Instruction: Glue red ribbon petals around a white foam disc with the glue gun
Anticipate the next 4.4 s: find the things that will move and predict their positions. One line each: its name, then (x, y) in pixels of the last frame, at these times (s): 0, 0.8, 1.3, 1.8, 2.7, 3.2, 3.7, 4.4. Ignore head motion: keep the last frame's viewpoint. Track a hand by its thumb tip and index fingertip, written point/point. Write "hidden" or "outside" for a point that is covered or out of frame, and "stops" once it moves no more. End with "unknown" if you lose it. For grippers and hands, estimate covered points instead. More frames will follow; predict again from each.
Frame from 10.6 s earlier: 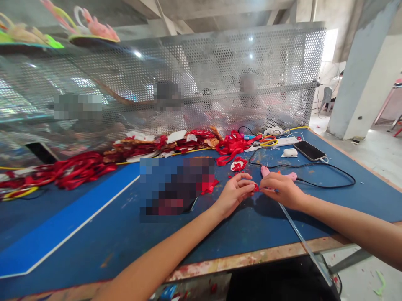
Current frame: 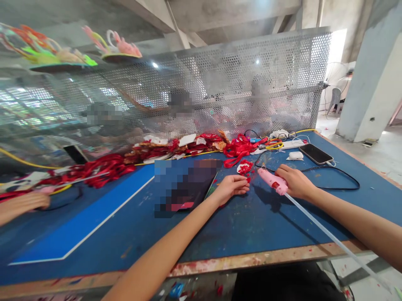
pink hot glue gun: (273, 181) (271, 191) (271, 191) (271, 192) (283, 154) (282, 156) (270, 185) (263, 181)
red ribbon petal: (248, 180) (250, 180) (250, 180) (251, 180) (243, 174) (245, 176) (255, 183) (265, 194)
left hand: (250, 182)/(247, 181) (252, 181)/(250, 183) (252, 181)/(250, 183) (252, 181)/(250, 183) (244, 173)/(242, 176) (246, 176)/(245, 177) (256, 184)/(255, 182) (267, 195)/(266, 197)
right hand: (276, 184)/(276, 181) (274, 193)/(278, 191) (274, 193)/(277, 191) (275, 194)/(278, 192) (281, 175)/(282, 166) (278, 171)/(278, 161) (282, 182)/(270, 178) (262, 193)/(266, 192)

